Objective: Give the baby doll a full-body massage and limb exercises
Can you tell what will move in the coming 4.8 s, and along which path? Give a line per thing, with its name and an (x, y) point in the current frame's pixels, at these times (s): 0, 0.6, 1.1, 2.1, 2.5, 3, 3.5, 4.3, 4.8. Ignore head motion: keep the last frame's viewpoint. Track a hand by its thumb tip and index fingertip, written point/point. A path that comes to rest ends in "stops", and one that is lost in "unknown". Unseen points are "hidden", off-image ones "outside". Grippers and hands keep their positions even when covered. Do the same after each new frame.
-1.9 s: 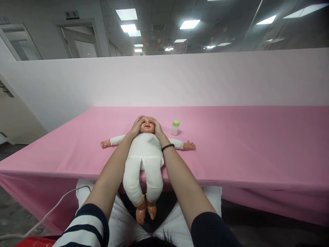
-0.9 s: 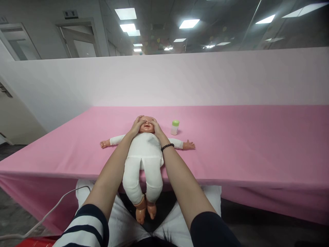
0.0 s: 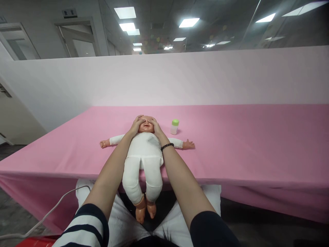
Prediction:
left hand: (145, 120)/(144, 116) (144, 118)/(144, 116) (146, 123)/(144, 115) (145, 120)/(144, 116) (144, 119)/(144, 115) (148, 130)/(145, 115) stops
right hand: (148, 120)/(149, 117) (149, 119)/(149, 117) (147, 126)/(150, 115) (149, 118)/(148, 116) (146, 121)/(149, 114) (147, 129)/(150, 114) stops

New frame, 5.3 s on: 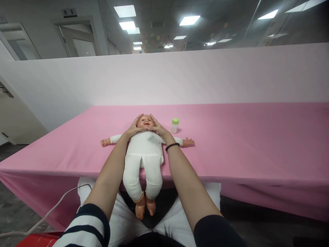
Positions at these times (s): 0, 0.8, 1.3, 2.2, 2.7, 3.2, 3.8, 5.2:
left hand: (147, 128)/(144, 114) (147, 128)/(143, 113) (145, 128)/(143, 113) (146, 128)/(143, 114) (148, 129)/(143, 114) (146, 128)/(143, 113) (148, 129)/(143, 113) (142, 120)/(142, 113)
right hand: (147, 128)/(150, 114) (148, 128)/(150, 114) (149, 128)/(150, 114) (148, 128)/(150, 114) (147, 129)/(150, 114) (148, 128)/(150, 114) (148, 129)/(150, 114) (149, 119)/(152, 114)

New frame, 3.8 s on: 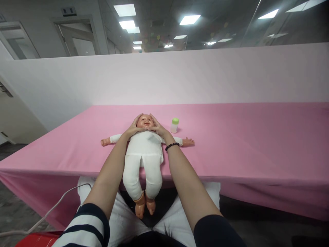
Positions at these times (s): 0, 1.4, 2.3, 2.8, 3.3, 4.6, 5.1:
small clear bottle with green cap: (175, 126) (175, 126) (164, 127) (161, 127) (160, 126) (175, 129) (175, 129)
left hand: (148, 128)/(143, 113) (142, 120)/(142, 113) (140, 105)/(156, 111) (149, 111)/(164, 122) (148, 111)/(163, 122) (143, 107)/(156, 105) (146, 112)/(155, 104)
right hand: (147, 129)/(150, 114) (148, 118)/(152, 114) (167, 119)/(163, 122) (163, 114)/(159, 121) (162, 115)/(158, 117) (153, 110)/(150, 101) (148, 112)/(153, 101)

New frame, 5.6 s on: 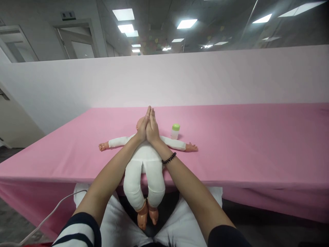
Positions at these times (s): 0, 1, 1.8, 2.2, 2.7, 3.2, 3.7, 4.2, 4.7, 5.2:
left hand: (147, 114)/(152, 106) (146, 144)/(144, 136) (144, 147)/(146, 138) (142, 146)/(139, 138) (146, 150)/(151, 144) (142, 147)/(140, 138) (144, 152)/(151, 145) (142, 148)/(139, 138) (143, 152)/(149, 145) (144, 150)/(141, 139)
right hand: (147, 116)/(151, 106) (147, 144)/(150, 135) (147, 149)/(142, 141) (150, 147)/(155, 138) (149, 151)/(144, 145) (148, 149)/(154, 138) (150, 152)/(145, 146) (149, 149)/(155, 139) (150, 152)/(145, 146) (148, 150)/(150, 139)

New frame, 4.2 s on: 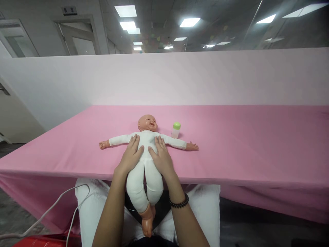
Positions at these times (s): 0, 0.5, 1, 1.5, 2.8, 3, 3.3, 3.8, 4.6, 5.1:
left hand: (142, 146)/(139, 136) (144, 149)/(149, 143) (144, 147)/(141, 137) (141, 148)/(146, 143) (144, 149)/(149, 142) (144, 147)/(141, 136) (144, 146)/(140, 135) (139, 140)/(136, 133) (113, 142)/(110, 138) (118, 129)/(118, 129)
right hand: (149, 147)/(155, 137) (150, 149)/(145, 144) (149, 147)/(150, 138) (152, 148)/(146, 147) (148, 150)/(143, 143) (148, 148)/(151, 138) (147, 147)/(153, 136) (150, 140)/(153, 132) (182, 146)/(190, 146) (182, 137)/(191, 132)

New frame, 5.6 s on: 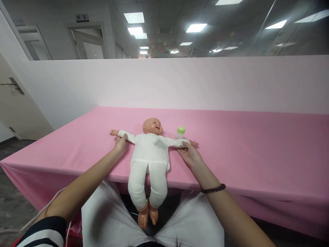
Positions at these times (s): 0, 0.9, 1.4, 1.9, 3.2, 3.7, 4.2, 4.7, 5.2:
left hand: (128, 132)/(126, 135) (143, 140)/(148, 132) (130, 128)/(127, 128) (134, 131)/(129, 126) (133, 129)/(129, 126) (141, 139)/(142, 129) (140, 136)/(140, 129) (135, 130)/(128, 127) (140, 139)/(144, 130)
right hand: (182, 142)/(182, 140) (162, 147)/(153, 140) unknown

